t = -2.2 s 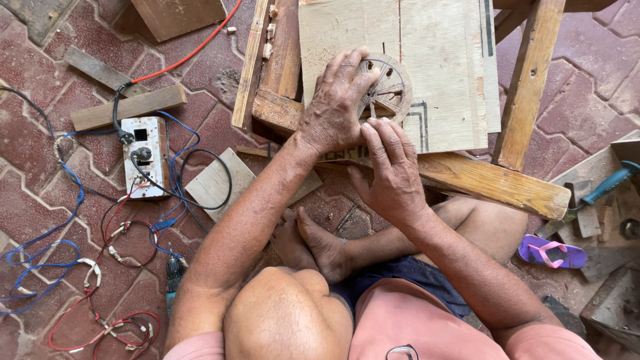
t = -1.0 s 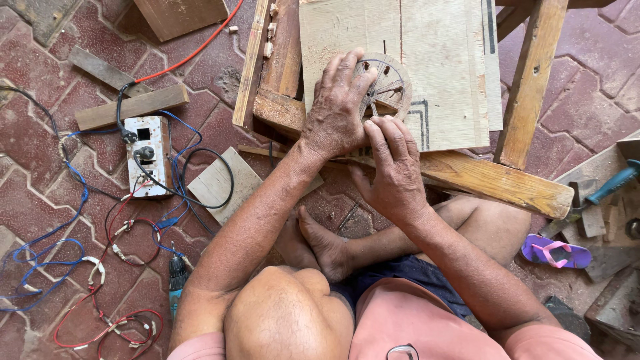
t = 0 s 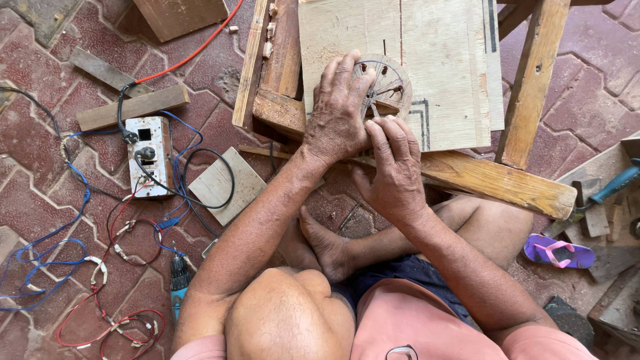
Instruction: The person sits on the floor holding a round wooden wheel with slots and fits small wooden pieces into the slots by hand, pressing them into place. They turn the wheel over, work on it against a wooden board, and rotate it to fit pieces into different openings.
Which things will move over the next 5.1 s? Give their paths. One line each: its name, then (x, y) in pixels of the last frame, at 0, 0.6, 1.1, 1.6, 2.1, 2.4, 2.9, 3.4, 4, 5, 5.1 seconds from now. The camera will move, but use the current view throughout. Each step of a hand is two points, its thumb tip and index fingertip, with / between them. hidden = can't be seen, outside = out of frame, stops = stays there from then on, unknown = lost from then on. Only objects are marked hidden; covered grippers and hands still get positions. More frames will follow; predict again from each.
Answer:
round slotted wooden wheel: (375, 91) (375, 93) (374, 93) (375, 93) (375, 93) (376, 94) (375, 96) (375, 97) (373, 99) (373, 107) (374, 105)
left hand: (374, 117)/(368, 74) (373, 114)/(367, 74) (374, 116)/(367, 71) (376, 115)/(367, 72) (375, 115)/(367, 71) (375, 116)/(367, 73) (376, 123)/(369, 77) (376, 122)/(371, 78) (370, 119)/(360, 86) (369, 119)/(368, 83) (370, 120)/(368, 84)
right hand: (358, 170)/(370, 121) (356, 170)/(370, 122) (358, 170)/(371, 122) (357, 168)/(372, 120) (359, 170)/(372, 121) (359, 170)/(373, 123) (359, 168)/(368, 127) (359, 167)/(366, 130) (365, 155)/(365, 134) stops

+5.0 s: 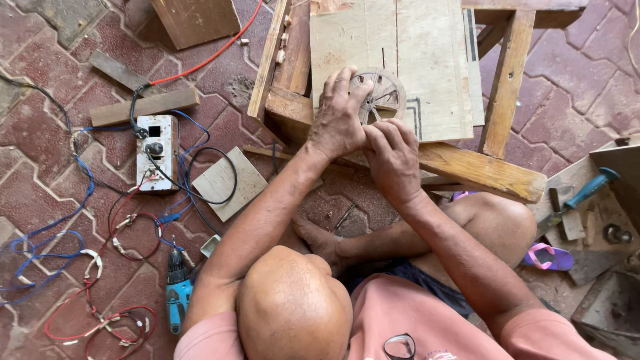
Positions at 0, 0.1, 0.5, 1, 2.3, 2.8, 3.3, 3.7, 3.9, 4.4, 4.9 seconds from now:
left hand: (366, 115)/(367, 83) (368, 115)/(367, 83) (368, 116)/(365, 84) (366, 118)/(364, 83) (371, 129)/(373, 81) (373, 136)/(369, 85) (366, 136)/(373, 84) (371, 132)/(374, 87) (368, 134)/(374, 87) (369, 130)/(376, 84) (371, 128)/(377, 72)
right hand: (364, 145)/(366, 126) (364, 146)/(366, 126) (361, 144)/(364, 125) (362, 146)/(364, 125) (353, 151)/(360, 119) (356, 148)/(360, 124) (357, 148)/(359, 120) (352, 150)/(359, 120) stops

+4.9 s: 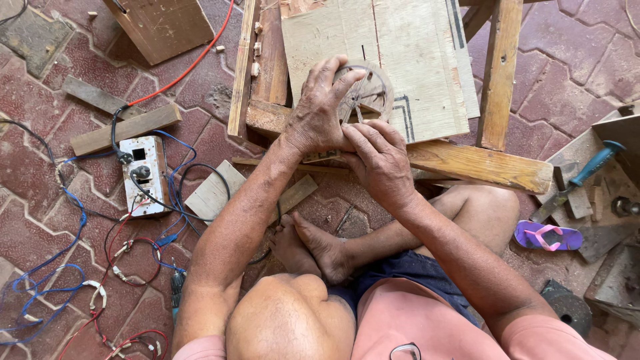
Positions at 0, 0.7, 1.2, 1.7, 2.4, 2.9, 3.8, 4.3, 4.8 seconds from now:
round slotted wooden wheel: (358, 97) (357, 96) (357, 97) (355, 99) (346, 127) (341, 166) (354, 206) (356, 209) (370, 223)
left hand: (361, 129)/(361, 71) (362, 131)/(359, 70) (360, 128)/(357, 68) (366, 135)/(356, 63) (360, 175)/(348, 100) (356, 225)/(332, 155) (316, 216)/(313, 214) (313, 223)/(313, 216) (335, 226)/(333, 207)
right hand: (344, 158)/(346, 126) (345, 157)/(345, 127) (346, 159)/(345, 128) (342, 196)/(365, 149) (378, 182)/(380, 155) (366, 198)/(365, 182) (379, 219)/(384, 226) (380, 224)/(382, 230) (378, 226)/(387, 221)

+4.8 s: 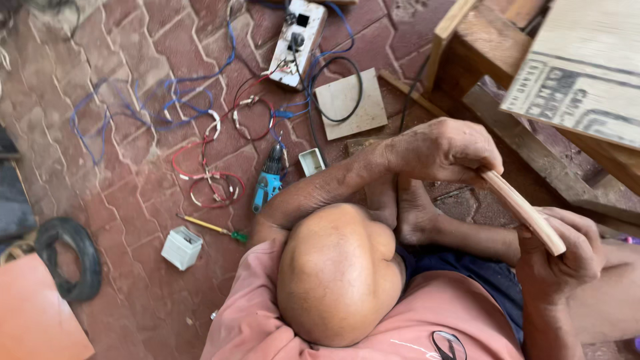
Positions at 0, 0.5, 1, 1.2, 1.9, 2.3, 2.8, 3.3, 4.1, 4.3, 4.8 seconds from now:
round slotted wooden wheel: (523, 210) (440, 205) (440, 207) (438, 208) (452, 202) (461, 203) (462, 214) (467, 215) stops
black power plug with cord: (296, 41) (297, 38) (298, 36) (297, 35) (298, 70) (327, 58) stops
left hand: (485, 189)/(499, 169) (300, 38)/(297, 29) (288, 34)/(287, 27) (286, 34)/(285, 25) (306, 67)/(304, 57) (397, 129)/(402, 122) (429, 207)/(458, 169) (432, 214)/(467, 172) stops
right hand: (522, 218)/(538, 220) (455, 220)/(455, 207) (446, 220)/(448, 204) (445, 220)/(448, 205) (472, 207)/(471, 203) (490, 207)/(483, 196) (496, 216)/(483, 200) (501, 215)/(494, 208) (500, 216)/(490, 203) stops

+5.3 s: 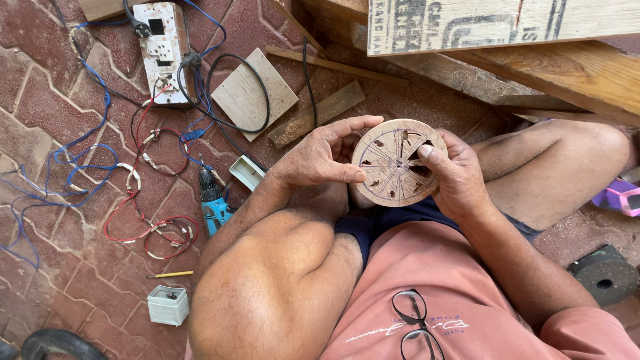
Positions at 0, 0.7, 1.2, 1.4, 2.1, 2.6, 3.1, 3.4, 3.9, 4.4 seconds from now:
left hand: (362, 180)/(381, 121) (362, 180)/(382, 122) (362, 180)/(381, 122) (363, 179)/(381, 122) (365, 178)/(386, 127) (363, 174)/(383, 126) (363, 173)/(381, 127) (363, 174)/(381, 127) (362, 173)/(379, 125) (359, 183)/(378, 140)

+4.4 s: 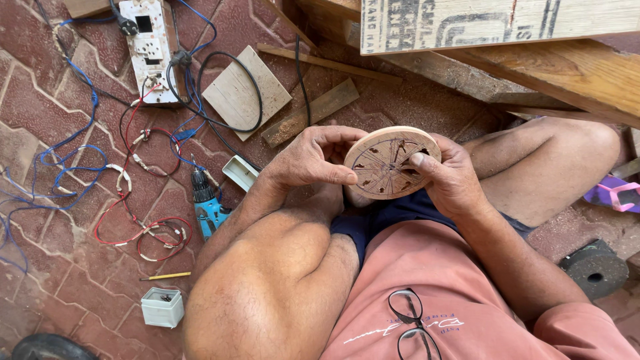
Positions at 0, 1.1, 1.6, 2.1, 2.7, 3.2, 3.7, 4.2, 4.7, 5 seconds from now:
left hand: (353, 183)/(372, 140) (352, 182)/(372, 136) (350, 175)/(366, 133) (349, 181)/(370, 134) (351, 174)/(367, 130) (353, 161)/(359, 139) (350, 150)/(349, 144) (354, 154)/(352, 146) stops
right hand: (416, 157)/(407, 142) (417, 154)/(404, 140) (411, 150)/(398, 139) (413, 149)/(403, 137) (414, 149)/(402, 136) (404, 166)/(403, 147) (395, 179)/(398, 174) stops

